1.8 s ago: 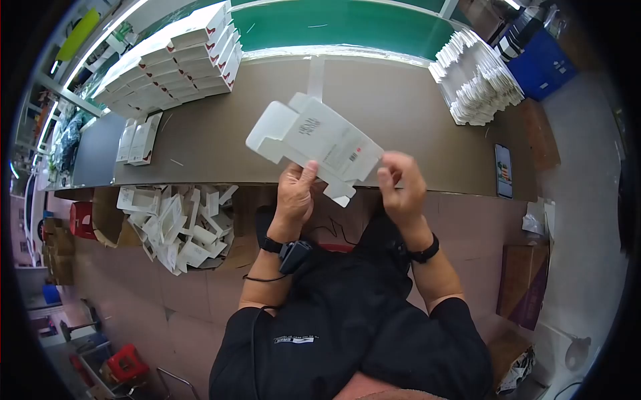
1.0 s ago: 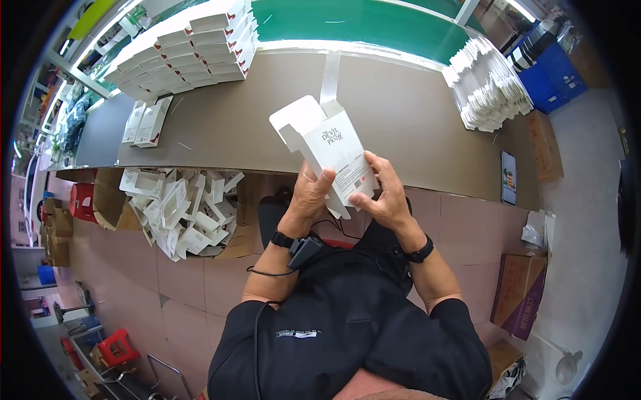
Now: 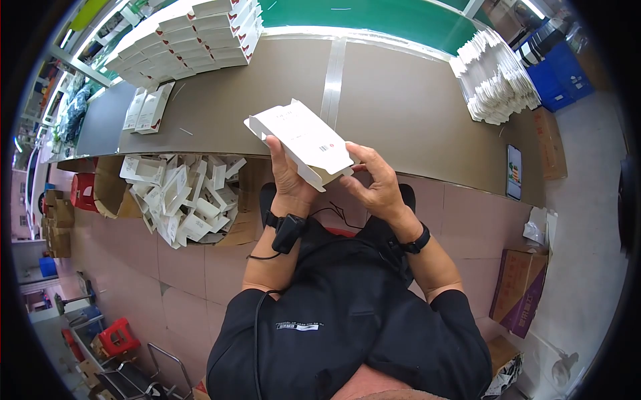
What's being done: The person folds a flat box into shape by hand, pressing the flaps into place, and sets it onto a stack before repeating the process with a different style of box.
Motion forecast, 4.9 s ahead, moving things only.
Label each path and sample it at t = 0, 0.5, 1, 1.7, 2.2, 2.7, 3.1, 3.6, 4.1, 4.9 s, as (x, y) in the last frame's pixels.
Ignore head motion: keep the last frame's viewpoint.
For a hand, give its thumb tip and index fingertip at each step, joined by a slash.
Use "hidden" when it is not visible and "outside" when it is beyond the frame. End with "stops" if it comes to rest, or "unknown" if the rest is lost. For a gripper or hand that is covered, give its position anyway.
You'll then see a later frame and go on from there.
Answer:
white printed cardboard box: (302, 143) (305, 141) (307, 141) (301, 139) (326, 122) (357, 151) (353, 214) (344, 194) (311, 184) (323, 159)
left hand: (263, 139)/(300, 115) (256, 143)/(297, 116) (257, 143)/(299, 116) (255, 148)/(297, 114) (311, 175)/(323, 123) (324, 175)/(312, 126) (337, 225)/(378, 185) (325, 205)/(353, 167) (277, 193)/(309, 156) (303, 168)/(328, 141)
right hand: (341, 181)/(347, 143) (341, 180)/(359, 137) (338, 179)/(354, 140) (354, 174)/(360, 149) (378, 143)/(368, 141) (408, 148)/(409, 144) (377, 178)/(372, 172) (393, 152)/(392, 132) (349, 215)/(346, 207) (344, 250)/(338, 250)

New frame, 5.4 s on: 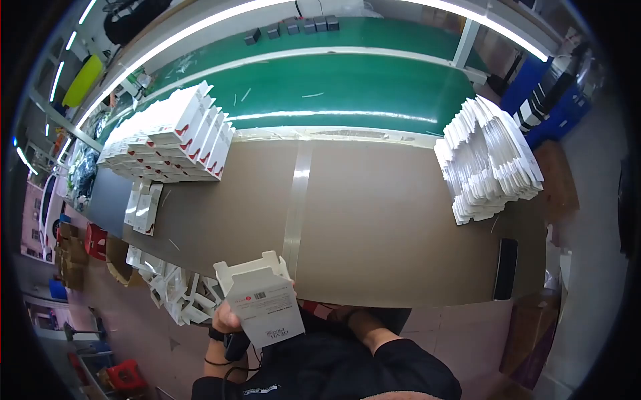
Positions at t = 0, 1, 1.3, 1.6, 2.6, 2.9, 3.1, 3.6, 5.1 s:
white printed cardboard box: (262, 302) (285, 335) (302, 320) (301, 304) (299, 310) stops
left hand: (231, 323)/(278, 275) (249, 347)/(304, 304) (271, 332)/(304, 278) (287, 306)/(271, 251) (295, 308)/(275, 284) (300, 311)/(284, 285) (300, 315)/(289, 288) (297, 305)/(283, 283) (288, 297)/(288, 279)
right hand: (322, 311)/(319, 313) (311, 339)/(325, 292) (312, 314)/(332, 265) (314, 301)/(333, 258) (316, 303)/(321, 275) (324, 303)/(324, 273) (322, 298)/(327, 268) (319, 296)/(319, 262) (321, 302)/(317, 287)

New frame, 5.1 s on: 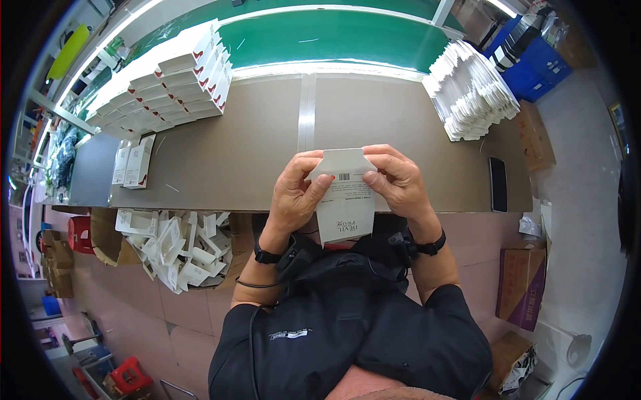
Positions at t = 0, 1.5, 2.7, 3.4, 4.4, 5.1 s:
white printed cardboard box: (344, 195) (342, 193) (342, 195) (347, 192) (332, 190) (320, 182)
left hand: (328, 179)/(326, 161) (343, 195)/(332, 162) (342, 198)/(332, 175) (342, 192)/(325, 149) (316, 172)/(309, 151) (286, 161)/(285, 149)
right hand: (365, 174)/(357, 163) (358, 186)/(354, 173) (359, 190)/(359, 171) (361, 185)/(361, 153) (345, 185)/(351, 148) (342, 185)/(340, 158)

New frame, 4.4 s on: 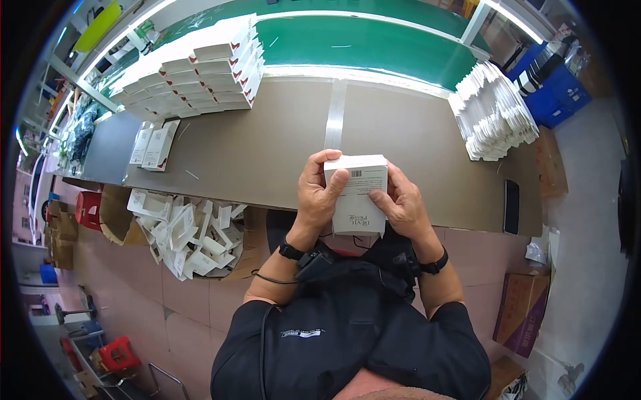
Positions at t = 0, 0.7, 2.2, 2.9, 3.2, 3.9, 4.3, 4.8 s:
white printed cardboard box: (358, 194) (345, 186) (285, 101) (269, 79) (269, 80) (266, 83) (274, 89) (215, 145)
left hand: (346, 174)/(340, 154) (316, 160)/(315, 149) (284, 131)/(263, 105) (282, 104)/(268, 89) (285, 104)/(270, 92) (281, 102)/(268, 95) (281, 110)/(271, 104) (219, 174)/(209, 164)
right hand: (371, 190)/(379, 156) (367, 190)/(367, 164) (380, 189)/(382, 171) (379, 187)/(379, 172) (376, 186)/(375, 171) (374, 196)/(374, 180) (377, 200)/(377, 183) (363, 202)/(363, 185)

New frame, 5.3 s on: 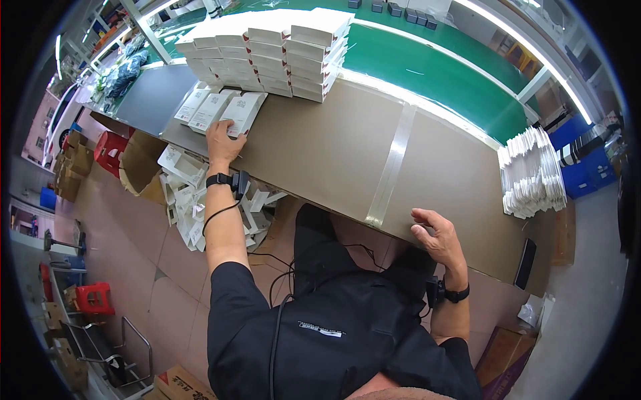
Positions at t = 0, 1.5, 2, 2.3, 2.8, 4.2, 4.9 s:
white cardboard box with window: hidden (565, 176) (562, 169) (567, 167) (578, 183) (417, 183) (415, 197)
left hand: (240, 133)/(231, 122) (348, 171)/(342, 153) (349, 174)/(343, 158) (349, 174)/(343, 158) (359, 172)/(353, 155) (409, 188)/(410, 171) (423, 211)/(420, 180)
right hand: (414, 226)/(416, 211) (569, 201)/(572, 199) (563, 190)/(564, 187) (578, 193)/(579, 192) (584, 236)/(585, 231) (421, 214)/(446, 190) (418, 229)/(424, 193)

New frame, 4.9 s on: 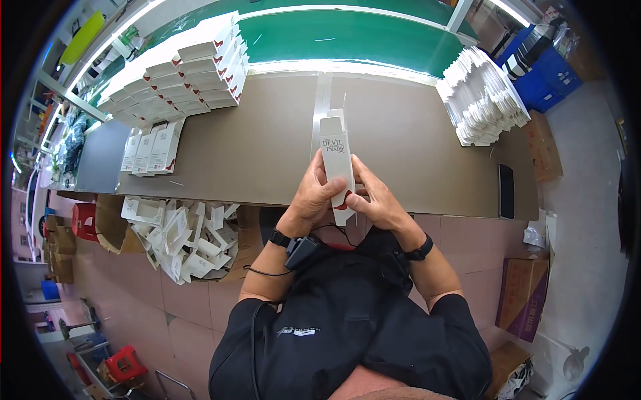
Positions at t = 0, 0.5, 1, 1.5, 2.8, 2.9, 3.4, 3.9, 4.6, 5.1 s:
white cardboard box with window: (338, 165) (338, 162) (324, 159) (335, 147) (332, 144) (336, 144) (364, 141) (354, 168) (351, 183) (350, 192)
left hand: (341, 177)/(341, 144) (339, 171)/(333, 143) (322, 162)/(322, 140) (352, 178)/(308, 140) (321, 161)/(330, 146) (327, 163)/(335, 150) (330, 189)/(323, 164) (325, 183)/(327, 151) (345, 191)/(332, 160) (332, 182)/(322, 147)
right hand: (348, 197)/(353, 156) (350, 189)/(347, 158) (353, 188)/(345, 160) (347, 199)/(347, 170) (361, 171)/(366, 151) (365, 168)/(370, 149) (396, 159)/(402, 140) (379, 179)/(381, 147) (364, 179)/(371, 135) (365, 183)/(366, 143)

